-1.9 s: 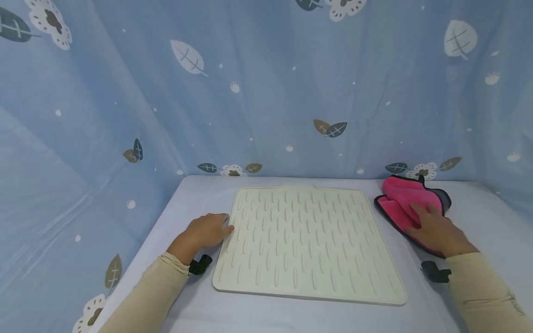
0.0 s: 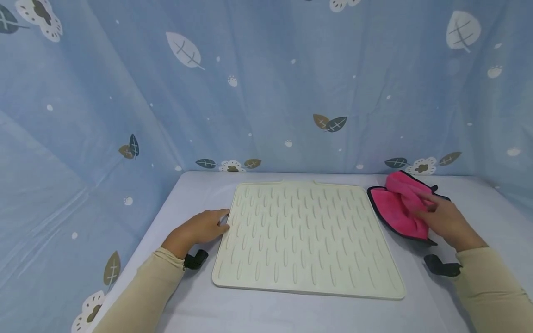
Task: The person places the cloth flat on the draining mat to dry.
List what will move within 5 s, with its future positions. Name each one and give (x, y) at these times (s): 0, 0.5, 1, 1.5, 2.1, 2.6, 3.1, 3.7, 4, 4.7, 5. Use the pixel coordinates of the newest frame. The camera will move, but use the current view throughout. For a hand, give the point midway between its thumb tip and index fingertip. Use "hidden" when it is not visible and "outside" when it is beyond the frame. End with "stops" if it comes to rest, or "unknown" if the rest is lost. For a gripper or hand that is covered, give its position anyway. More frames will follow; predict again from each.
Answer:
pink cloth with black trim: (405, 205) (399, 203) (387, 201) (374, 204) (351, 212) (338, 213) (307, 211) (298, 226) stops
left hand: (226, 221) (227, 220) (227, 220) (227, 220) (227, 221) (227, 220) (226, 219) (227, 218) (226, 218) (227, 217) (244, 212)
right hand: (420, 203) (412, 194) (398, 187) (385, 186) (366, 195) (352, 193) (318, 193) (304, 213) (308, 215) (323, 225) (323, 232)

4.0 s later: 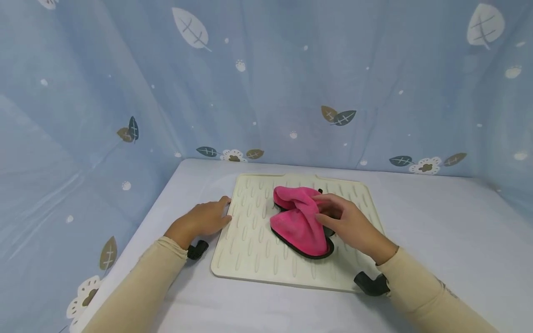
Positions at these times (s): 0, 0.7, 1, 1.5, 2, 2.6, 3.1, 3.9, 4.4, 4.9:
pink cloth with black trim: (301, 221) (304, 221) (304, 221) (304, 221) (304, 222) (305, 224) (303, 221) (299, 226) (301, 220) (299, 206)
left hand: (227, 209) (228, 208) (247, 204) (273, 224) (273, 227) (267, 232) (257, 229) (265, 234) (268, 224) (256, 213)
right hand: (313, 210) (328, 221) (327, 228) (327, 238) (324, 249) (328, 251) (337, 247) (328, 255) (326, 245) (342, 221)

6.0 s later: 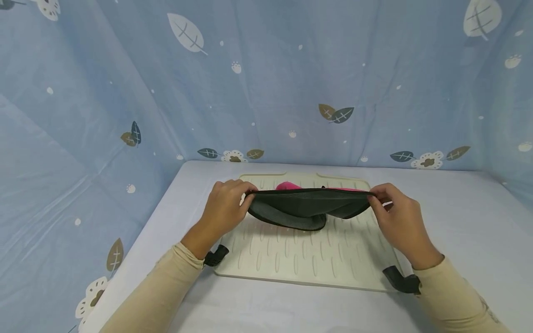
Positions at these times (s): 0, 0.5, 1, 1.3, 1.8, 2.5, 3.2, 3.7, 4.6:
pink cloth with black trim: (305, 203) (305, 210) (304, 212) (304, 213) (306, 214) (310, 211) (306, 209) (306, 221) (303, 229)
left hand: (253, 195) (263, 202) (271, 209) (276, 215) (275, 219) (256, 223) (252, 200) (258, 226) (263, 252)
right hand: (370, 198) (350, 219) (334, 228) (333, 234) (352, 223) (363, 215) (352, 225) (347, 245) (340, 258)

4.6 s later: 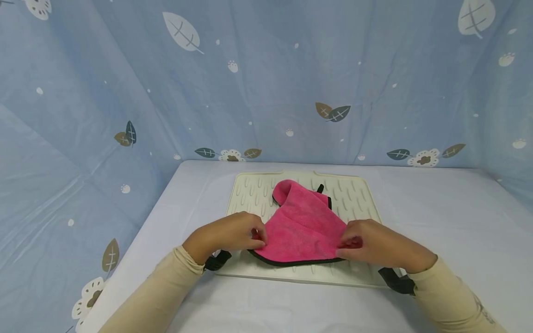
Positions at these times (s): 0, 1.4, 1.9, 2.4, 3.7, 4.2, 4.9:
left hand: (261, 251) (260, 199) (274, 199) (267, 193) (273, 167) (255, 179) (252, 186)
right hand: (337, 256) (327, 206) (326, 210) (332, 204) (350, 190) (338, 195) (328, 196)

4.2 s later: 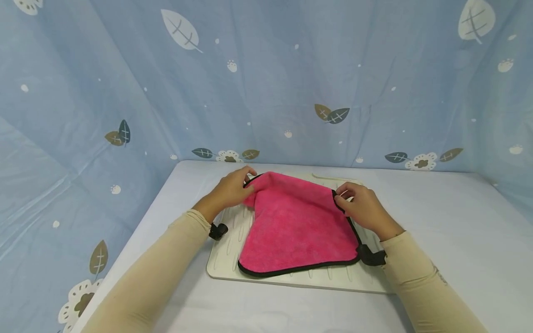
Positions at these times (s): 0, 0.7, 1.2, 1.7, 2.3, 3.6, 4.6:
left hand: (253, 181) (249, 187) (250, 184) (255, 171) (258, 165) (276, 224) (280, 258)
right hand: (336, 198) (326, 199) stops

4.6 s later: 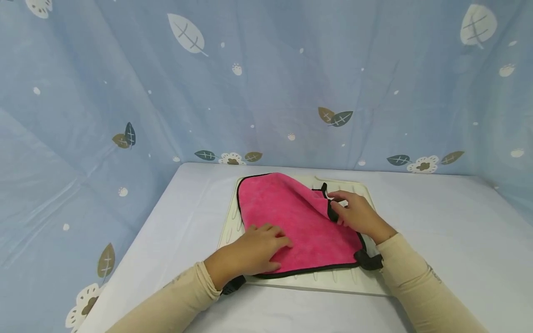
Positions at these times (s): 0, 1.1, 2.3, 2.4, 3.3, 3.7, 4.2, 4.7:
left hand: (284, 260) (285, 261) (285, 260) (285, 260) (284, 260) (286, 260) (286, 267) (277, 274)
right hand: (329, 200) (324, 198) (326, 187) (326, 187) (328, 189) (328, 206) (326, 238) (323, 259)

